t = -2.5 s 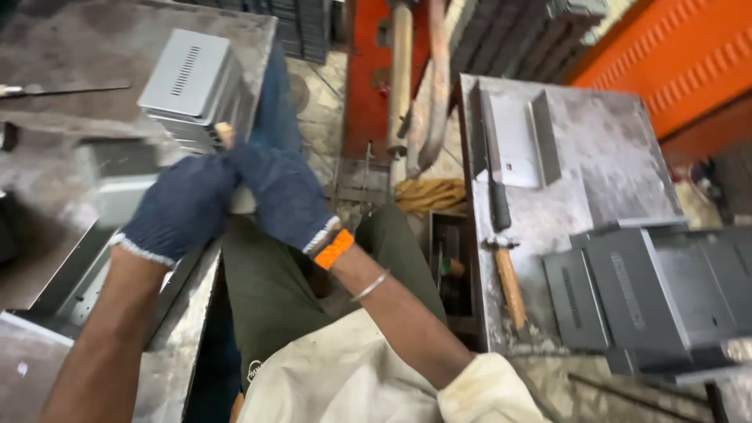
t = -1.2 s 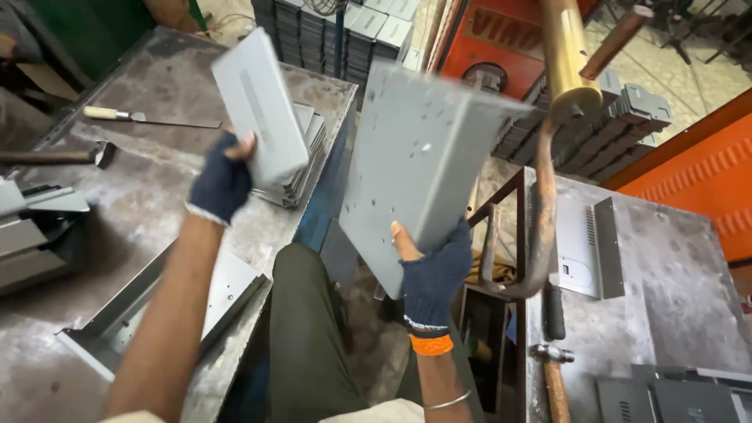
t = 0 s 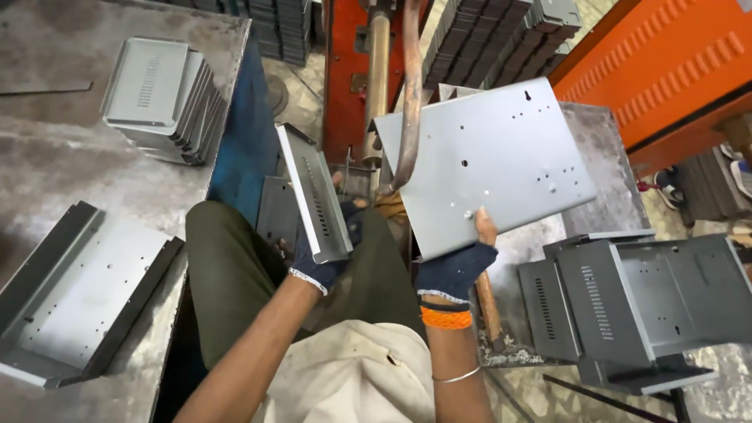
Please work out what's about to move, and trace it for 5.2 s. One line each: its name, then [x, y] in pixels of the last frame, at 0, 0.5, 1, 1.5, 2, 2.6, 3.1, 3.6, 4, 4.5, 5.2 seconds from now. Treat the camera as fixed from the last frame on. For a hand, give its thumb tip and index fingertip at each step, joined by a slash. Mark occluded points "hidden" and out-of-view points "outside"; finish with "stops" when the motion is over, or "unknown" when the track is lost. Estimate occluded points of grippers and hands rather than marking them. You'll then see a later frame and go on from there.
grey sheet-metal chassis with holes: [484, 165] [466, 169] [432, 186] [436, 182] [456, 138] [453, 122] [449, 129] [454, 154] [457, 146] [456, 140] [446, 131]
grey vented end panel: [315, 194] [321, 193] [336, 211] [347, 199] [364, 157] [362, 143] [357, 152] [430, 238] [428, 229] [427, 232] [429, 223]
left hand: [308, 197]/[337, 186] [312, 202]/[353, 192] [323, 204]/[340, 225] [336, 186]/[360, 193] [404, 233]/[352, 144] [393, 206]/[346, 128] [399, 236]/[330, 141] [367, 187]/[389, 167] [373, 178]/[388, 165] [371, 188]/[386, 174] [384, 208]/[353, 153]
right hand: [488, 211]/[476, 200] [472, 203]/[459, 198] [411, 231]/[410, 220] [423, 229]/[426, 213] [442, 187]/[444, 175] [432, 169]/[434, 167] [452, 172]/[449, 164] [493, 191]/[484, 185] [503, 188]/[491, 182] [494, 198]/[484, 183] [504, 174]/[488, 174]

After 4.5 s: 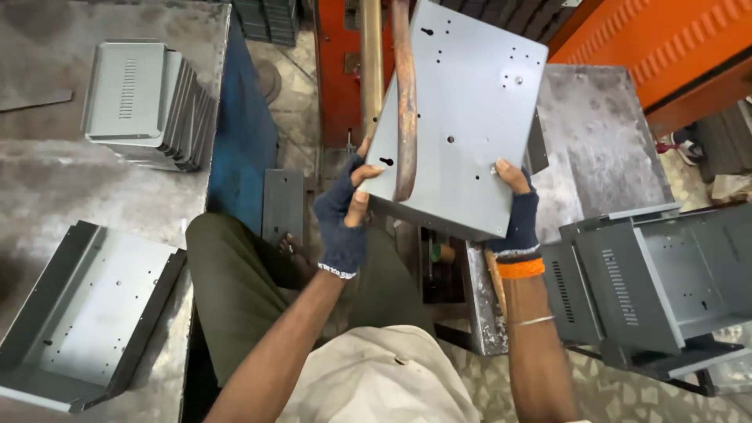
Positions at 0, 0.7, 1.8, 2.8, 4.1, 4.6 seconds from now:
grey sheet-metal chassis with holes: [456, 120] [443, 110] [387, 97] [487, 152] [460, 157] [436, 202]
grey vented end panel: [432, 222] [433, 210] [360, 193] [380, 175] [370, 178] [343, 215]
left hand: [368, 186]/[384, 168] [385, 201]/[345, 147] [314, 170]/[297, 134] [398, 190]/[380, 133] [382, 174]/[364, 122] [264, 170]/[320, 148]
right hand: [501, 176]/[488, 160] [508, 148]/[491, 149] [438, 150]/[417, 140] [429, 125]/[445, 142] [418, 125]/[434, 141] [410, 165]/[421, 184]

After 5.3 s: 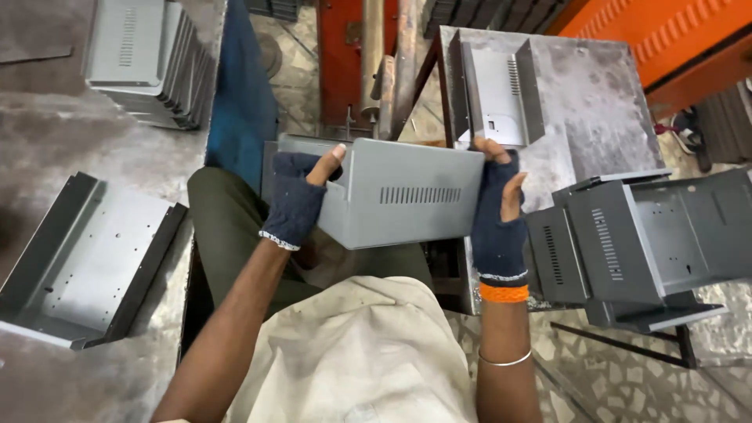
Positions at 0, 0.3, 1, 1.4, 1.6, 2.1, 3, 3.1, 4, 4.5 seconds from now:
grey sheet-metal chassis with holes: [353, 200] [359, 216] [402, 222] [428, 222] [421, 222] [383, 209] [286, 82] [286, 79] [290, 79] [306, 70]
grey vented end panel: [417, 195] [436, 190] [454, 158] [451, 149] [453, 152] [444, 174] [401, 135] [403, 134] [405, 127] [412, 117]
wooden-handled ball-peen hammer: [506, 231] [510, 229] [471, 297] [423, 300] [429, 290] [491, 213] [497, 223] stops
left hand: [344, 153]/[339, 176] [353, 172]/[356, 190] [376, 172]/[381, 176] [380, 171]/[377, 188] [387, 171]/[386, 187] [369, 162]/[369, 186] [354, 85]/[336, 91] [354, 86]/[338, 86] [360, 82]/[353, 75] [372, 76]/[363, 69]
right hand: [530, 170]/[485, 134] [479, 212]/[514, 198] [480, 303]/[492, 269] [402, 278]/[425, 268] [415, 268]/[438, 252] [485, 210]/[495, 205] [389, 153]/[410, 96] [391, 150]/[410, 94] [403, 138]/[420, 91] [416, 118]/[419, 91]

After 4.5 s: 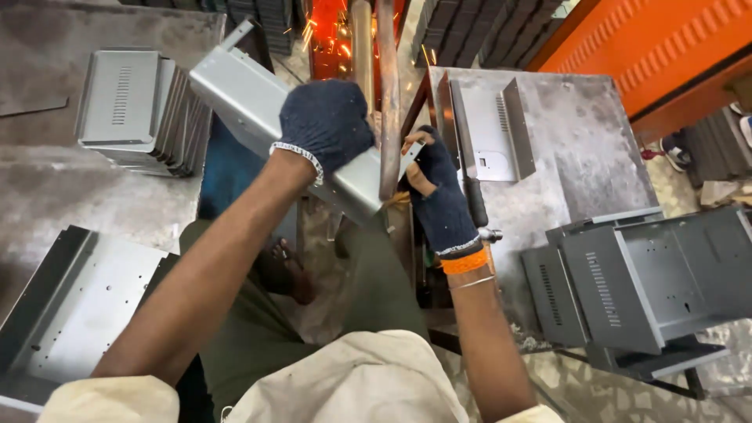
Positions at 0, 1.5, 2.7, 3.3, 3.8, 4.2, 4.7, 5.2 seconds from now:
grey sheet-metal chassis with holes: [294, 129] [312, 274] [647, 380] [728, 288] [706, 282] stops
grey vented end panel: [403, 167] [409, 245] outside outside hidden hidden hidden hidden
grey sheet-metal chassis with holes: [76, 311] [76, 311] [76, 311] [76, 311] [76, 311] [73, 333] [76, 275] [274, 139]
wooden-handled ball-peen hammer: [493, 264] [465, 340] hidden [484, 268] stops
left hand: [361, 128]/[351, 120] [352, 215]/[345, 237] [665, 396]/[642, 363] [601, 345]/[574, 332] [308, 228]/[304, 223] [160, 313]/[145, 306] [159, 260]/[144, 252] [156, 91]/[107, 69]
right hand: [407, 169]/[408, 142] [462, 302]/[448, 307] outside/[713, 327] outside [370, 228]/[370, 230] [259, 261]/[261, 260] [167, 290]/[137, 208] [260, 179]/[324, 147]

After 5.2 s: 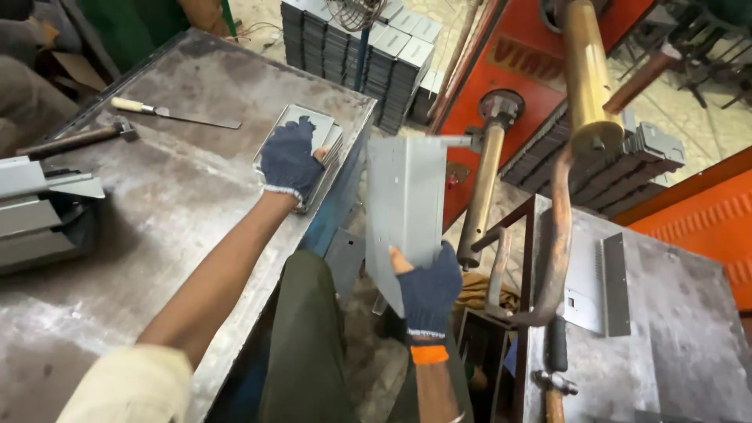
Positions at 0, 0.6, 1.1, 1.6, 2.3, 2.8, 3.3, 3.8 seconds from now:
grey sheet-metal chassis with holes: [405, 217] [504, 197] outside [584, 342] [575, 333] [602, 319] [601, 292] [609, 288]
grey vented end panel: [300, 139] [292, 178] [382, 266] [430, 297] [447, 289] [474, 280] [480, 257] [486, 260]
left hand: [331, 149]/[307, 123] [278, 197]/[292, 198] [383, 266]/[420, 268] [416, 278]/[428, 315] [446, 271]/[450, 299] [482, 374]/[459, 262] [488, 329]/[467, 233] [489, 336]/[472, 235]
right hand: [383, 246]/[440, 238] [440, 264]/[474, 251] [718, 373]/[699, 343] [534, 352]/[524, 345] [520, 365]/[520, 337] [541, 331]/[544, 317] [545, 299]/[539, 294] [548, 308]/[548, 302]

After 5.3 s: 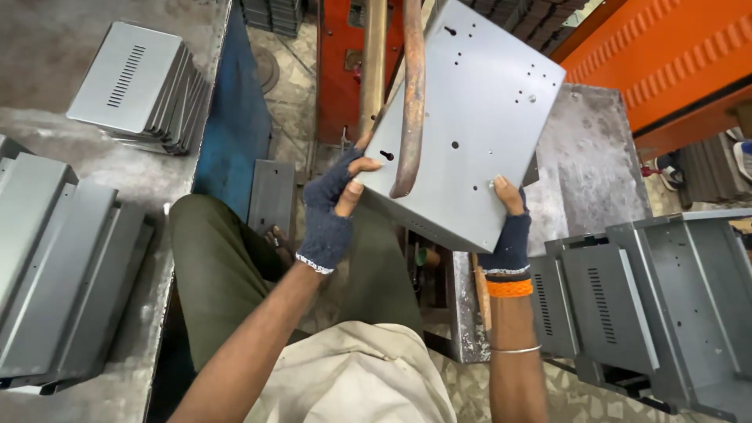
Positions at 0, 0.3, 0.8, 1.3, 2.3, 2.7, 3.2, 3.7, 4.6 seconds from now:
grey sheet-metal chassis with holes: [461, 127] [456, 126] [458, 130] [461, 131] [461, 119] [455, 130] [413, 115] [374, 93] [416, 195]
grey vented end panel: [417, 226] [418, 224] [417, 225] [415, 229] [446, 219] [430, 226] [386, 215] [335, 189] [366, 200]
left hand: [365, 176]/[382, 163] [365, 178]/[380, 164] [360, 178]/[374, 165] [360, 173]/[374, 165] [403, 203]/[391, 158] [390, 213]/[353, 152] [351, 203]/[333, 158] [291, 163]/[279, 135] [391, 164]/[367, 124]
right hand: [500, 186]/[495, 172] [489, 180]/[487, 171] [494, 183]/[489, 172] [497, 192]/[493, 176] [507, 163]/[497, 157] [505, 187]/[501, 185] [465, 172]/[450, 157] [428, 149]/[427, 127] [417, 148]/[430, 175]

